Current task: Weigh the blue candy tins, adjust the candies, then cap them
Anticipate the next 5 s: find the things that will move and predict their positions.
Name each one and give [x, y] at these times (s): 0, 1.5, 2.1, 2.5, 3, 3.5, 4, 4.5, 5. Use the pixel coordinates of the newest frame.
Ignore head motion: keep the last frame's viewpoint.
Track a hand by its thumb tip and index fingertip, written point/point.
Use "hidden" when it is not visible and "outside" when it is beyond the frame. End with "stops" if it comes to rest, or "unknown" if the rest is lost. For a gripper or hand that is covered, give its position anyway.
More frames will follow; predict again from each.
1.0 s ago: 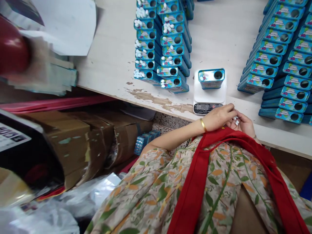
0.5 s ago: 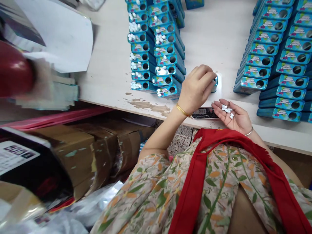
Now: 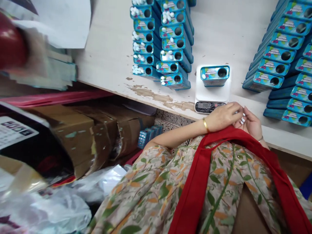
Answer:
blue candy tin: [215, 75] [215, 75] [215, 75] [236, 89] [258, 93] stops
blue candy tin: outside outside outside outside outside outside [220, 82] [213, 78] [213, 78]
handful of white candies: [243, 119] [238, 116] [238, 116] [233, 119] [237, 119] [238, 113] [233, 119] [231, 116] [230, 113]
left hand: [239, 116]/[240, 115] [202, 83]/[203, 71] [224, 92]/[229, 70] [232, 96]/[238, 81] [261, 65]/[268, 41] outside [219, 83]/[217, 80] [238, 124]/[240, 120] [237, 117]/[237, 116]
right hand: [242, 106]/[237, 104] [240, 109]/[236, 107] [237, 108]/[234, 108] [233, 112]/[227, 113] [236, 110]/[232, 113] [238, 107]/[235, 110] [233, 113]/[229, 113] [249, 112]/[238, 111] [244, 110]/[236, 110]

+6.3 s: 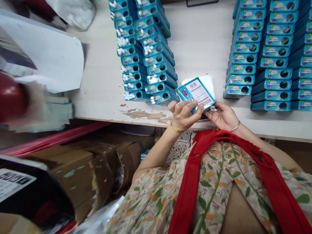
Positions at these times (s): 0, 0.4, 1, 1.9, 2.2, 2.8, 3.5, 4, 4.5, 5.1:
blue candy tin: [196, 95] [200, 98] [197, 89] [197, 89] [214, 99] [238, 100] stops
blue candy tin: [163, 98] [163, 98] [163, 98] [163, 98] [163, 98] [163, 98] [198, 86] stops
handful of white candies: [214, 109] [216, 108] [226, 118] [226, 120] [224, 122] [226, 122] [223, 123] [224, 120] stops
left hand: [197, 107]/[200, 105] [201, 102]/[196, 93] [222, 119]/[225, 114] [218, 112]/[219, 100] [215, 104]/[215, 89] [221, 103]/[216, 86] [199, 90]/[198, 87] [171, 84]/[167, 76] [169, 94]/[166, 86] [211, 106]/[203, 81]
right hand: [212, 101]/[208, 96] [215, 101]/[212, 99] [226, 107]/[221, 107] [227, 113]/[222, 111] [223, 116]/[218, 115] [225, 117]/[220, 115] [221, 116]/[216, 116] [223, 114]/[218, 113] [222, 114]/[217, 113] [220, 113]/[215, 112]

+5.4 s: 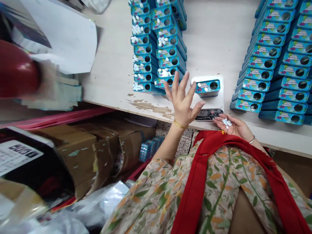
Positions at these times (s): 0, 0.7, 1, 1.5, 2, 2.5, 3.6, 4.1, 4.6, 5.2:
blue candy tin: [207, 88] [207, 88] [207, 88] [207, 88] [207, 88] [207, 88] [207, 88] [233, 19] outside outside
blue candy tin: [164, 83] [164, 83] [164, 83] [164, 83] [164, 83] [164, 83] [164, 83] hidden hidden [175, 81]
handful of white candies: [227, 123] [228, 123] [226, 122] [226, 120] [227, 120] [227, 124] [227, 126] [223, 131] [230, 125] [224, 132]
left hand: [206, 105]/[200, 81] [225, 123]/[224, 124] [224, 123]/[222, 123] [222, 118]/[221, 119] [215, 90]/[217, 85] [211, 97]/[215, 87] [196, 90]/[196, 82] [227, 27]/[233, 11] [239, 3]/outside [176, 86]/[174, 88]
right hand: [226, 117]/[221, 115] [230, 111]/[219, 110] [229, 111]/[220, 112] [229, 111]/[221, 109] [230, 110]/[219, 109] [224, 113]/[222, 116] [225, 114]/[220, 120] [222, 121]/[215, 127] [228, 116]/[221, 123] [220, 124]/[215, 127]

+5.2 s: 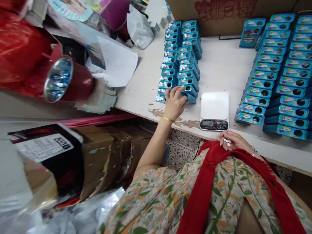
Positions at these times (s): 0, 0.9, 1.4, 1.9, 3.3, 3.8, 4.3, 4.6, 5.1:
blue candy tin: [187, 96] [212, 99] stops
handful of white candies: [228, 142] hidden hidden [234, 135] hidden hidden hidden [228, 128] hidden
left hand: [188, 99]/[186, 101] [237, 137]/[236, 135] [235, 139]/[236, 137] [231, 138]/[231, 137] [195, 97]/[199, 94] [209, 102]/[211, 92] [213, 100]/[210, 100] [222, 119]/[223, 112] [192, 97]/[195, 90]
right hand: [223, 133]/[219, 137] [238, 122]/[226, 123] [231, 125]/[222, 128] [231, 123]/[223, 125] [240, 131]/[242, 133] [238, 130]/[240, 136] [230, 127]/[231, 132] [228, 119]/[222, 124] [237, 131]/[235, 132]

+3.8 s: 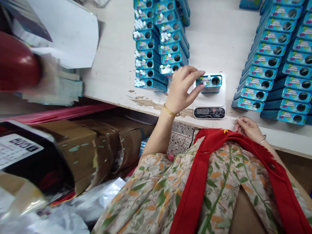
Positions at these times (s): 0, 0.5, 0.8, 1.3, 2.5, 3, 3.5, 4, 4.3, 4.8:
blue candy tin: [210, 83] [210, 83] [210, 83] [210, 83] [246, 11] outside stops
blue candy tin: [171, 69] [171, 69] [171, 69] [171, 69] [171, 69] [176, 70] [181, 70] [213, 82] [208, 83] [208, 83]
handful of white candies: hidden hidden [227, 116] hidden hidden hidden hidden [235, 123] [232, 125] [231, 123]
left hand: [205, 86]/[207, 73] [210, 84]/[206, 84] [222, 108]/[223, 98] [183, 79]/[186, 70] [242, 20]/[251, 5] [227, 37]/[228, 16] [185, 74]/[185, 74] [219, 88]/[217, 78] [182, 75]/[181, 71] [189, 85]/[189, 76]
right hand: [237, 118]/[238, 124] [229, 115]/[229, 120] [228, 106]/[220, 112] [235, 119]/[233, 119] [236, 118]/[230, 123] [235, 118]/[232, 122] [235, 120]/[230, 122] [234, 117]/[228, 120] [230, 118]/[225, 120] [229, 116]/[224, 118]

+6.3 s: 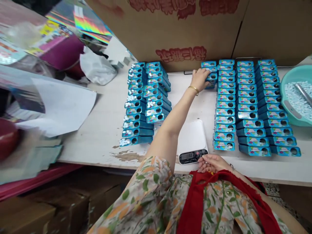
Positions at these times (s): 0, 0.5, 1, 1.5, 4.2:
blue candy tin: [157, 118] [160, 118] [186, 129] [186, 136] [186, 136]
left hand: [208, 82]/[211, 73] [167, 117]/[161, 115] [186, 131]/[186, 128] [171, 133]/[168, 127] [169, 141]/[174, 133]
right hand: [203, 156]/[199, 162] [199, 161]/[197, 165] [205, 165]/[201, 167] [207, 162]/[204, 161] [300, 94]/[306, 95]

